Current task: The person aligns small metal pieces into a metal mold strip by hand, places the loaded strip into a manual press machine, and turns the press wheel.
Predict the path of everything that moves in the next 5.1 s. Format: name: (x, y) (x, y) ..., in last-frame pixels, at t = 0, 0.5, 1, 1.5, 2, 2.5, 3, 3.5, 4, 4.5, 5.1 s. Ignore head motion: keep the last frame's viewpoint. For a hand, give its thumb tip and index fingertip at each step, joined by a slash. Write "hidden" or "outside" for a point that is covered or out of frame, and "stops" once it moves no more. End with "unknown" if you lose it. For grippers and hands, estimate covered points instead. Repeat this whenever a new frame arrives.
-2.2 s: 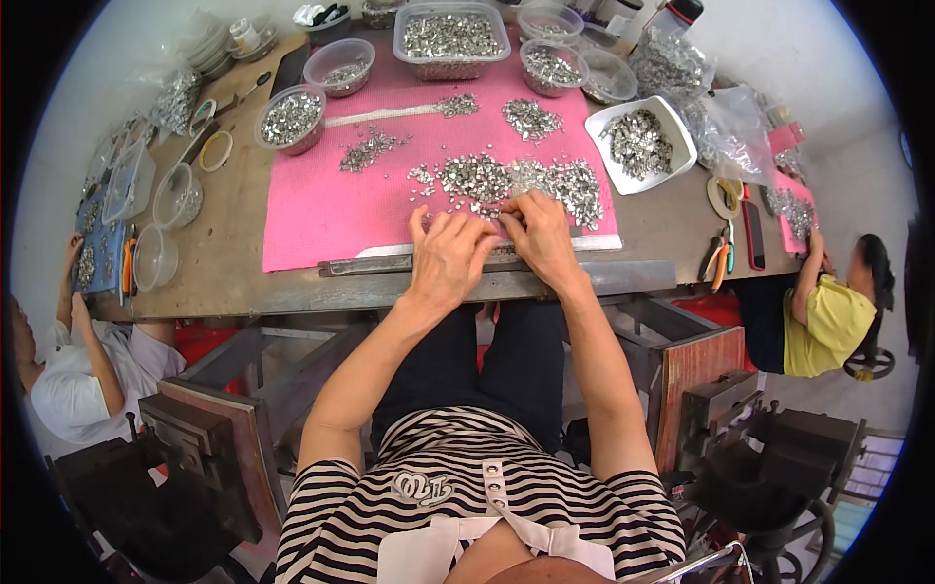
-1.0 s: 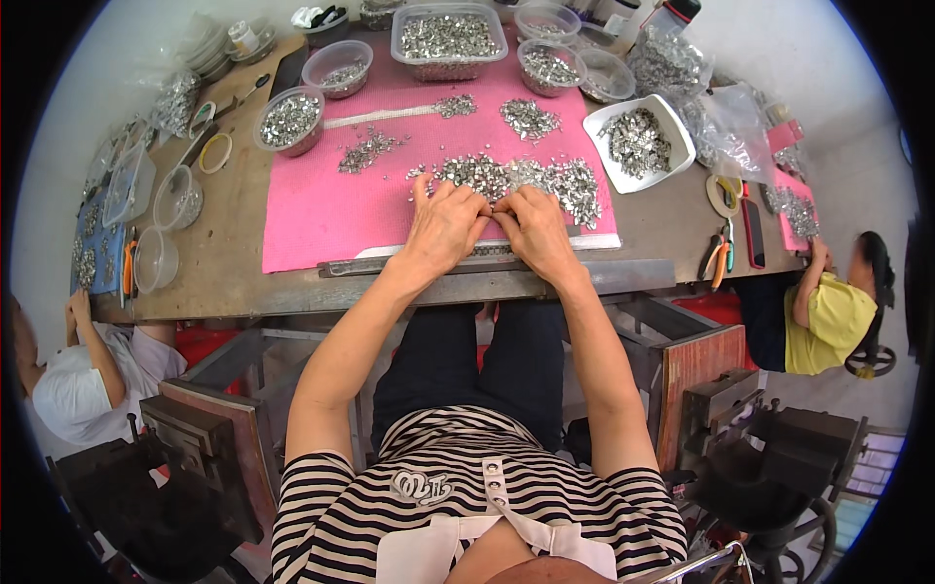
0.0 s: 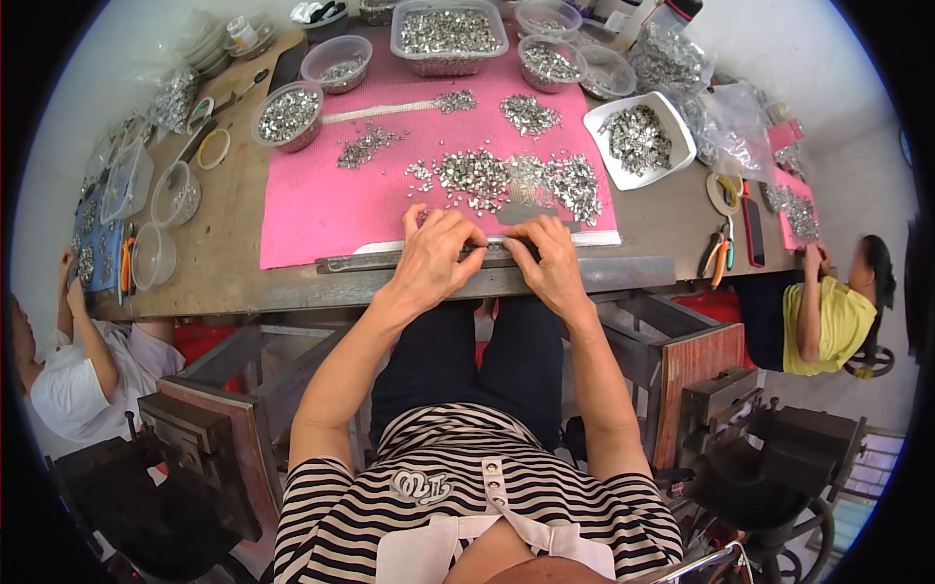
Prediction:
hinged metal mold strip: (485, 254) (484, 252) (453, 253) stops
left hand: (477, 250)/(475, 244) (488, 251)/(480, 238) (478, 227)/(471, 201) (449, 240)/(453, 224) (459, 224)/(460, 217) (471, 251)/(467, 244) (448, 218)/(448, 212) (454, 204)/(450, 200) (451, 209)/(446, 205) (459, 205)/(455, 198) (460, 206)/(457, 199)
right hand: (511, 242)/(513, 234) (514, 243)/(516, 234) (512, 220)/(509, 206) (507, 223)/(501, 217) (484, 228)/(486, 220) (487, 220)/(490, 215) (484, 245)/(486, 242) (481, 226)/(484, 218) (483, 221)/(488, 216) (483, 226)/(486, 222) (475, 224)/(478, 221)

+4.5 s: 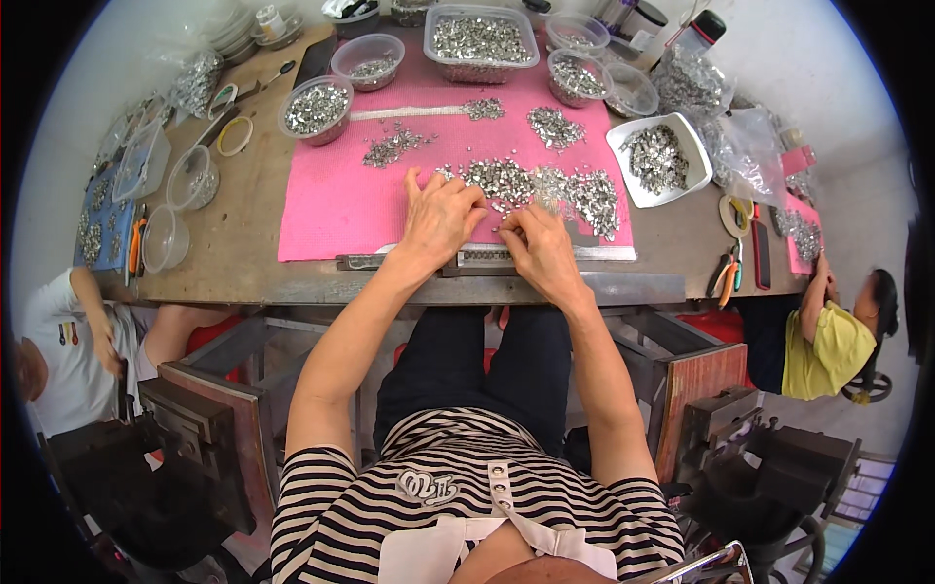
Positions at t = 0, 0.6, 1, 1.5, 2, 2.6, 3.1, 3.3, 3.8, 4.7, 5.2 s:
hinged metal mold strip: (479, 260) (479, 260) (479, 260) (479, 260) (479, 260) (462, 259) (476, 259) (473, 258) (453, 262) (484, 263) (517, 265)
left hand: (481, 211)/(477, 205) (481, 213)/(479, 206) (480, 212)/(478, 207) (475, 236)/(470, 231) (473, 251)/(472, 247) (455, 242)/(460, 234) (484, 253)/(470, 235) (470, 245)/(462, 231) (445, 234)/(452, 224) (366, 276)/(352, 251) (497, 275)/(501, 246)
right hand: (503, 234)/(507, 230) (495, 232)/(499, 229) (492, 252)/(495, 249) (509, 234)/(508, 229) (503, 226)/(505, 221) (478, 259)/(475, 237) (513, 228)/(514, 220) (505, 228)/(508, 221) (475, 252)/(475, 247) (558, 246)/(558, 237) (562, 265)/(567, 251)

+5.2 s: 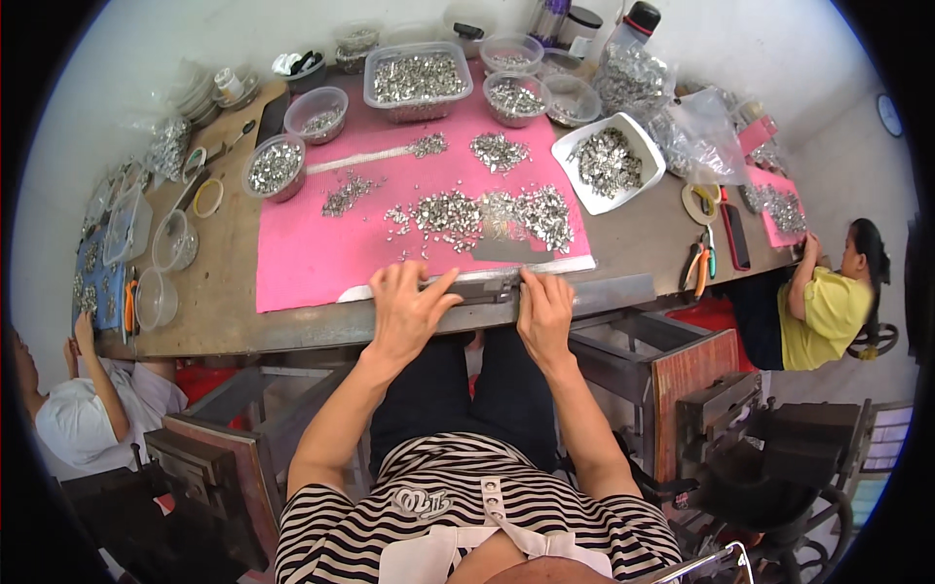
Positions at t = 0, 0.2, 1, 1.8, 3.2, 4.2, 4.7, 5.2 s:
hinged metal mold strip: (473, 289) (472, 289) (438, 296) stops
left hand: (461, 301)/(460, 273) (457, 297)/(456, 269) (413, 266)/(407, 258) (414, 258)/(415, 252) (421, 296)/(416, 292) (425, 307)/(419, 285) stops
right hand: (524, 282)/(526, 268) (523, 287)/(521, 276) (461, 256)/(457, 247) (437, 256)/(440, 249) (438, 296)/(441, 291) stops

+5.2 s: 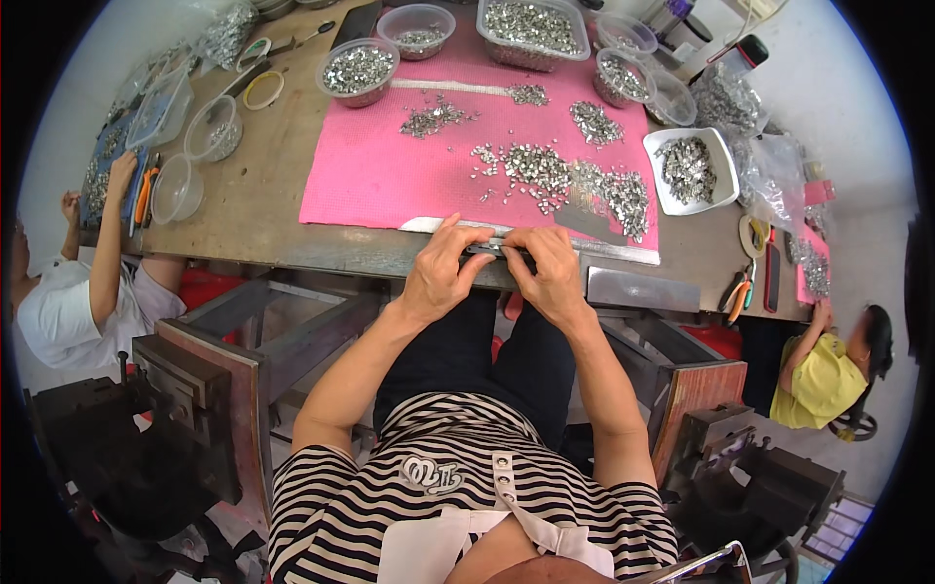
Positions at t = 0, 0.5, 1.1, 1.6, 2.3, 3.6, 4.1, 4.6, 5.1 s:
hinged metal mold strip: (495, 250) (491, 251) (509, 249) (509, 249) (506, 251) (511, 250) (509, 250) (508, 249) (523, 249)
left hand: (486, 255)/(481, 235) (485, 256)/(482, 237) (485, 196)/(475, 189) (481, 191)/(480, 185) (498, 247)/(497, 240) (458, 155)/(451, 151) (471, 217)/(473, 213) (468, 219)/(472, 213) (503, 241)/(505, 236)
right hand: (509, 251)/(510, 243) (510, 260)/(507, 247) (514, 211)/(520, 208) (511, 216)/(513, 212) (516, 251)/(521, 244) (490, 195)/(500, 187) (528, 247)/(532, 245) (521, 248)/(526, 246) (561, 236)/(565, 232)

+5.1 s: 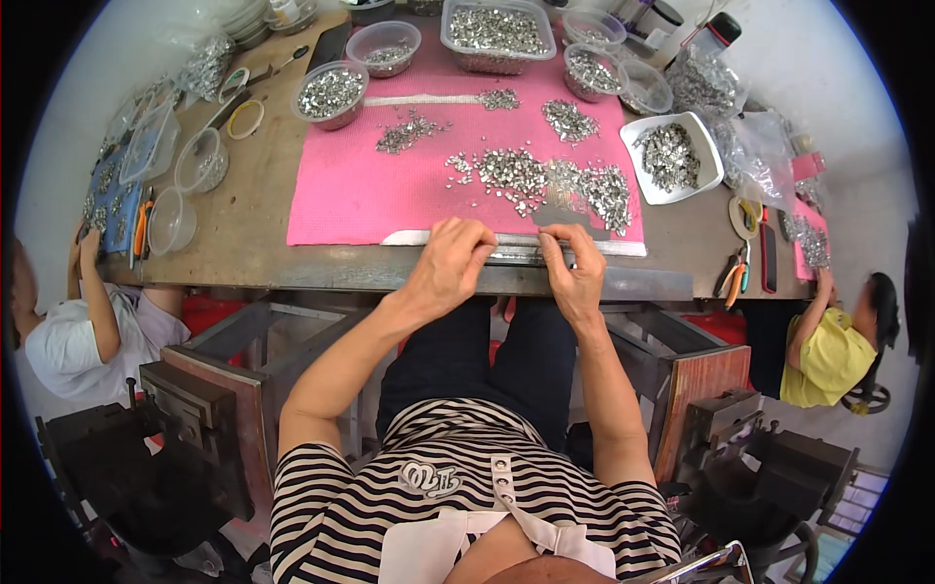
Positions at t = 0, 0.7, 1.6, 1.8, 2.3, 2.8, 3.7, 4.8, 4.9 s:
left hand: (485, 247)/(486, 243) (497, 261)/(499, 252) (404, 135)/(403, 130) (413, 150)/(414, 147) (450, 214)/(454, 206) (461, 221)/(457, 217) (480, 234)/(480, 231) (503, 266)/(505, 249) (481, 247)/(482, 236)
right hand: (542, 237)/(545, 233) (540, 232)/(543, 227) (451, 140)/(456, 134) (489, 181)/(496, 176) (509, 227)/(506, 220) (524, 241)/(527, 236) (517, 262)/(517, 254) (512, 216)/(508, 208) (485, 209)/(481, 200)

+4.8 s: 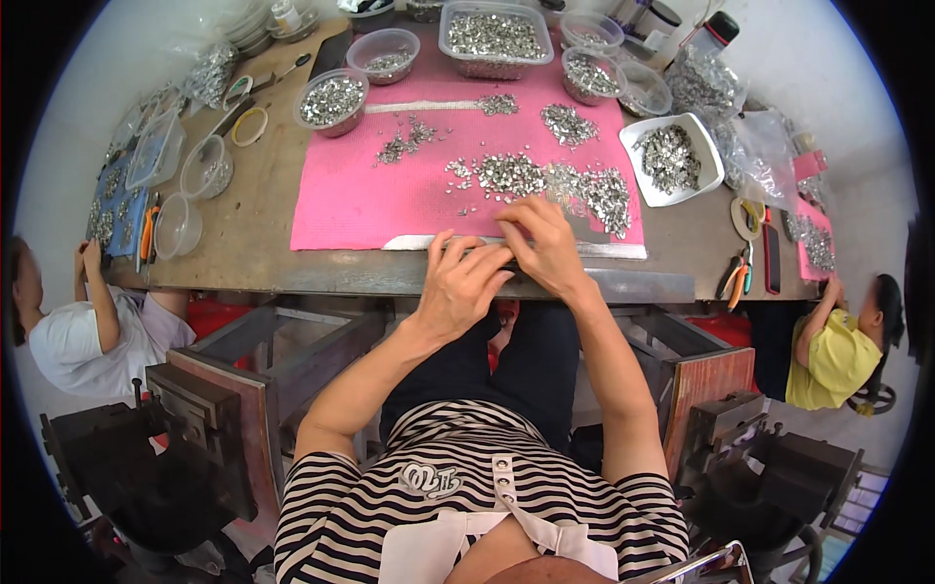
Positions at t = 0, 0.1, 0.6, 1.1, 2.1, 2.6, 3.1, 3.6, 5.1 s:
left hand: (502, 270)/(504, 253) (480, 252)/(480, 241) (462, 212)/(462, 206) (465, 220)/(461, 216) (433, 194)/(432, 191) (411, 157)/(411, 149) (492, 110)/(492, 99) (487, 162)/(491, 157) (490, 219)/(487, 216)
right hand: (510, 220)/(506, 212) (483, 213)/(480, 205) (507, 219)/(511, 215) (506, 230)/(504, 225) (526, 258)/(530, 253) (527, 262)/(528, 248) (505, 113)/(510, 104) (532, 182)/(537, 179) (545, 256)/(546, 249)

